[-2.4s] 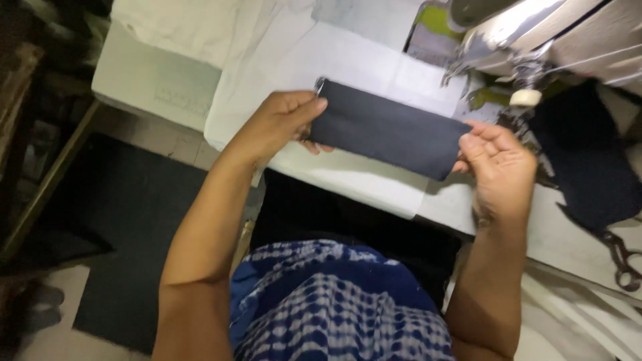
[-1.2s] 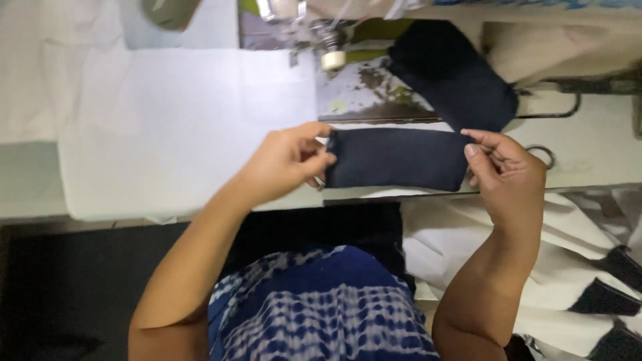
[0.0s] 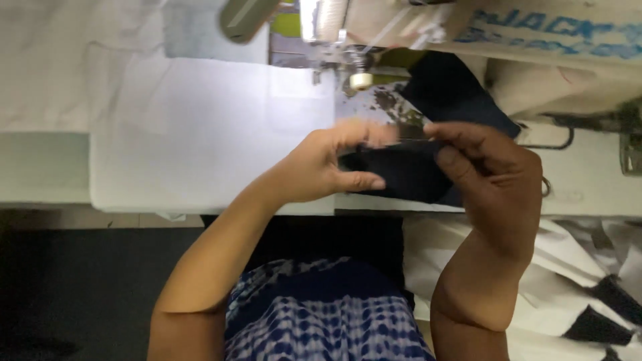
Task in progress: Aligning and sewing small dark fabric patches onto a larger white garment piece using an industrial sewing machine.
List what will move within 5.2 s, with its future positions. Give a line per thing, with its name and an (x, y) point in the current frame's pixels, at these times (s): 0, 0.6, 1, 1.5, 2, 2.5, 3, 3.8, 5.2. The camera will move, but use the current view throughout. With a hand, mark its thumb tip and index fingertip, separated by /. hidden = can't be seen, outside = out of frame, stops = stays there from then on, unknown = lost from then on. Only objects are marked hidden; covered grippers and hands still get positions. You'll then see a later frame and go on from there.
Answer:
dark rectangular fabric patch: (396, 160) (311, 152) (300, 139) (260, 174) (239, 125) (249, 144) (240, 128) (240, 99) (234, 95)
white garment piece: (206, 130) (206, 130) (206, 130) (206, 130) (206, 130) (230, 188) (228, 184) (224, 168) (219, 160)
left hand: (383, 187)/(380, 147) (266, 178)/(270, 158) (235, 131)/(250, 122) (244, 197)/(253, 152) (186, 110)/(179, 92) (190, 145)/(176, 119) (184, 128)/(159, 109) (273, 108)/(298, 106) (292, 122)/(306, 113)
right hand: (441, 148)/(439, 127) (380, 125)/(379, 100) (361, 154)/(358, 136) (311, 150)/(300, 139) (291, 163)/(300, 157) (312, 150)/(324, 139) (302, 132)/(297, 120) (341, 101)/(318, 96) (316, 116)/(323, 98)

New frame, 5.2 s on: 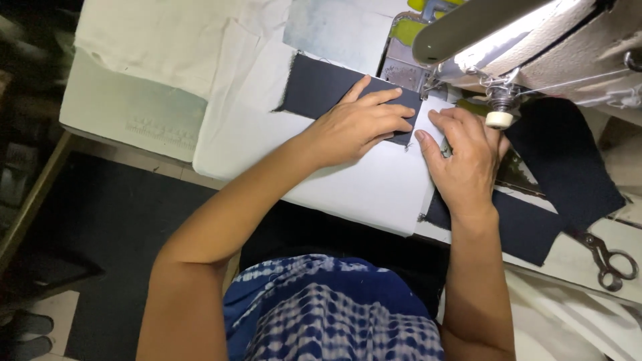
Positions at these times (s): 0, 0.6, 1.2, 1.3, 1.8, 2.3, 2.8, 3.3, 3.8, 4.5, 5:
dark rectangular fabric patch: (341, 92) (352, 68) (353, 57) (347, 71) (368, 154) (386, 150) (385, 124) (392, 115) (406, 56) (428, 10) (378, 96)
dark rectangular fabric patch: (507, 223) (492, 216) (566, 245) stops
white garment piece: (306, 150) (336, 155) (350, 163) (365, 170) (431, 183) (455, 179) (458, 177) (457, 167) (458, 146) (439, 124) (389, 31)
left hand: (391, 133)/(408, 129) (402, 109)/(410, 110) (390, 80)/(428, 63) (392, 91)/(420, 66) (398, 123)/(413, 95) (405, 142)/(417, 103) (365, 119)/(362, 120) (367, 180)/(385, 181) (365, 109)/(407, 125) (425, 47)/(457, 18) (394, 100)/(356, 65)
right hand: (418, 134)/(430, 118) (448, 188)/(452, 184) (413, 232)/(407, 211) (454, 216)/(445, 203) (456, 224)/(465, 198) (508, 202)/(510, 187) (476, 220)/(479, 200) (480, 230)/(497, 195) (512, 158)/(525, 124) (512, 118)/(560, 94) (522, 119)/(517, 121)

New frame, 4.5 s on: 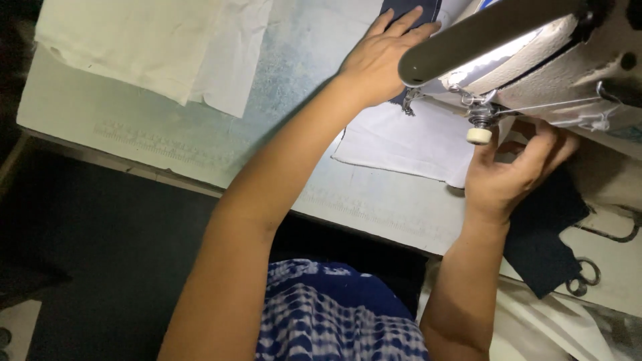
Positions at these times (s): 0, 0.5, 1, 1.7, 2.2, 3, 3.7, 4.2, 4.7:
dark rectangular fabric patch: (411, 22) (362, 104) (334, 59) (359, 62) stops
white garment piece: (421, 135) (375, 43) (381, 21) outside stops
white garment piece: hidden hidden hidden hidden hidden hidden outside (231, 176) (250, 191)
cream fabric stack: (128, 45) (128, 45) (128, 45) outside (160, 12) (160, 28) (173, 36) stops
left hand: (408, 59)/(439, 32) (378, 109)/(341, 73) (358, 91)/(392, 100) (188, 32)/(181, 25) unknown
right hand: (492, 135)/(536, 112) (500, 134)/(496, 136) (423, 144)/(398, 123) (428, 146)/(406, 121) (428, 144)/(407, 123) (430, 140)/(406, 120) (433, 141)/(410, 123) (482, 171)/(475, 159) (320, 206)/(319, 191)

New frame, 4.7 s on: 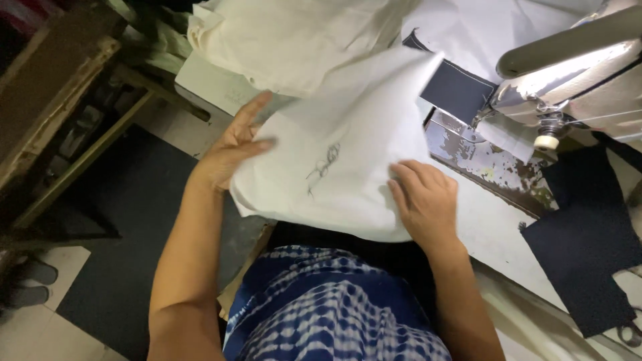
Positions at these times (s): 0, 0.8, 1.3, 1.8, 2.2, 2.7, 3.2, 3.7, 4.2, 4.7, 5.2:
dark rectangular fabric patch: (578, 271) (578, 271) (573, 261) (493, 266) (414, 185) (430, 168) (429, 170) (434, 166) (436, 174) (434, 182) (424, 172)
white garment piece: (341, 155) (439, 173) (472, 177) (424, 187) (424, 187) (424, 187) (424, 187) (424, 187) (424, 187) (424, 187) (416, 193)
left hand: (266, 139)/(269, 97) (403, 169)/(426, 161) (415, 162)/(438, 153) (387, 130)/(388, 114) (402, 143)/(396, 115) (386, 132)/(384, 102) (387, 131)/(384, 102) (376, 133)/(396, 131) (387, 144)/(391, 109) (393, 143)/(391, 107) (435, 203)/(458, 213)
right hand: (392, 182)/(393, 170) (460, 247)/(466, 232) (598, 309)/(613, 319) (500, 216)/(498, 208) (412, 188)/(424, 145) (476, 182)/(493, 165) (485, 188)/(496, 172) (501, 198)/(498, 193) (480, 205)/(513, 189) (473, 215)/(501, 192) (480, 212)/(501, 195)

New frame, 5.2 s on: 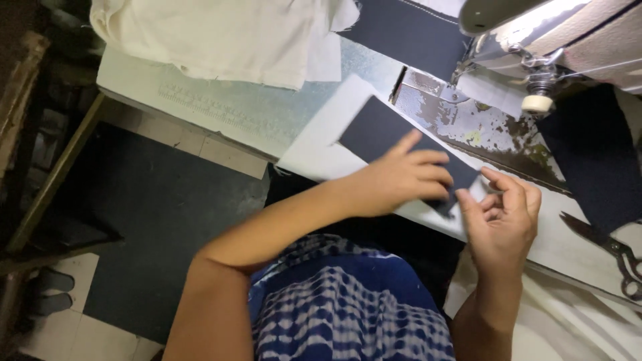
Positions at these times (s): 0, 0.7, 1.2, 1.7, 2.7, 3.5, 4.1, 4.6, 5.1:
dark rectangular fabric patch: (401, 148) (368, 93) (373, 85) (381, 70) (386, 25) (395, 122) (405, 140) (420, 113) (418, 111)
white garment piece: (386, 186) (377, 172) (374, 164) (378, 155) (402, 128) (473, 159) (488, 168) (489, 160) (495, 153)
left hand: (414, 186)/(440, 194) (398, 122)/(429, 123) (402, 112)/(439, 111) (393, 99)/(442, 98) (419, 33)/(447, 37) (423, 56)/(437, 59) (428, 106)/(446, 76) (387, 155)/(416, 158) (443, 77)/(448, 69)
right hand: (465, 191)/(487, 170) (465, 128)/(446, 107) (479, 117)/(455, 94) (489, 110)/(475, 90) (410, 209)/(405, 192) (474, 216)/(543, 185) (509, 218)/(538, 185) (543, 208)/(540, 185) (565, 187)/(562, 166)

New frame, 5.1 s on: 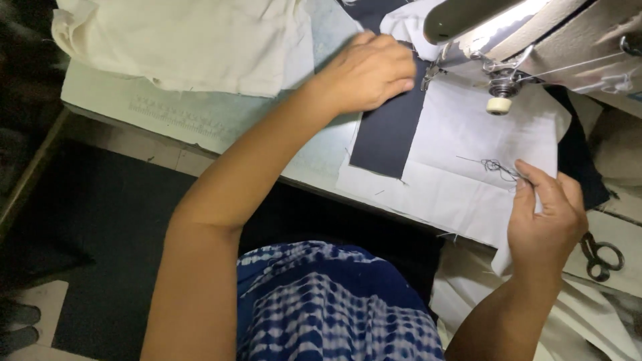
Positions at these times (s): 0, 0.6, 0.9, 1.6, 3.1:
dark rectangular fabric patch: (389, 118) (405, 66) (410, 33) (412, 27) (373, 42)
white garment piece: (461, 155) (467, 133) (468, 109) (479, 109) (369, 9)
metal scissors: (592, 251) (592, 251) (592, 251) (592, 251) (509, 258)
left hand: (410, 85)/(414, 78) (379, 119)/(400, 126) (374, 75)/(411, 87) (403, 59)/(410, 37) (404, 75)/(422, 46)
right hand: (527, 183)/(523, 164) (542, 152)/(534, 132) (556, 100)/(548, 88) (581, 111)/(592, 100) (501, 286)/(500, 282)

